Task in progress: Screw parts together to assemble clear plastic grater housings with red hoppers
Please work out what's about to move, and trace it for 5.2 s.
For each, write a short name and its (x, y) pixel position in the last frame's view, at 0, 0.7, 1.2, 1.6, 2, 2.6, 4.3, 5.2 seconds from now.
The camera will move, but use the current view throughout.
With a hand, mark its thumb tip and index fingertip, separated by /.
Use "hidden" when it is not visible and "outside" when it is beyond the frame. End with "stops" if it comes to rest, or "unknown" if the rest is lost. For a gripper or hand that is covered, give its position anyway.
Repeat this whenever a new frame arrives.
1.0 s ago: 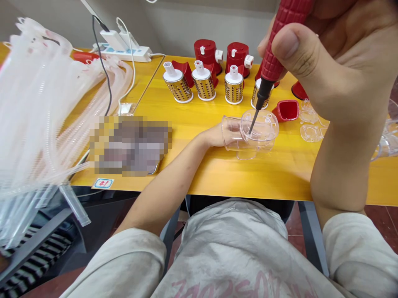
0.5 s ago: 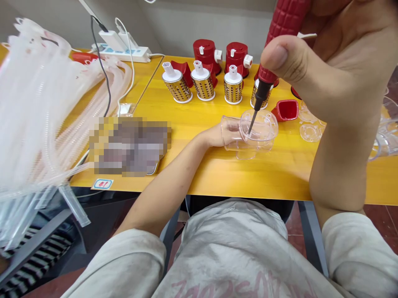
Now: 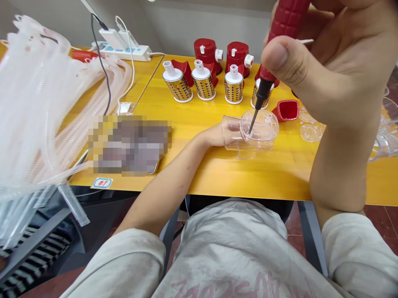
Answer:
red-handled screwdriver: (273, 50) (268, 50) (274, 49) (275, 50) (268, 51) (279, 52) hidden (272, 58)

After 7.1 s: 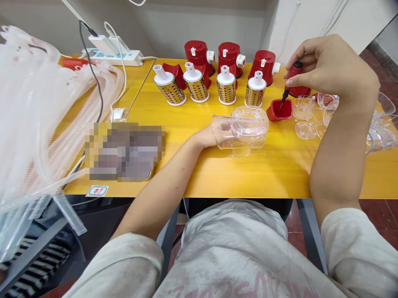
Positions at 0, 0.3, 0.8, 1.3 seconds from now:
red-handled screwdriver: (294, 76) (307, 65) (307, 65) (309, 62)
right hand: (287, 87)/(287, 73) (298, 74)/(303, 55) (299, 71)/(305, 53) (301, 68)/(307, 52)

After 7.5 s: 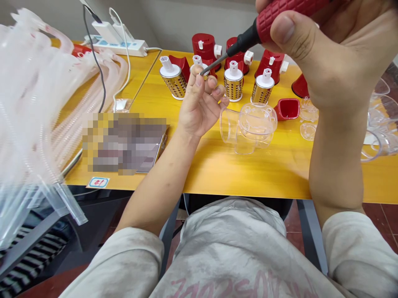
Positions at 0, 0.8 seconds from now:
left hand: (192, 65)/(206, 74) (201, 73)/(200, 76)

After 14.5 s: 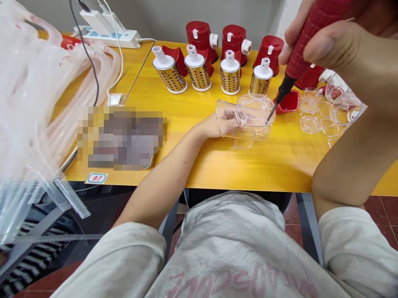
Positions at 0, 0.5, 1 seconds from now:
red-handled screwdriver: hidden (294, 52) (287, 43)
clear plastic grater housing: (248, 119) (245, 115) (242, 111)
left hand: (249, 129)/(255, 119) (248, 122)/(251, 117) (246, 119)/(244, 114)

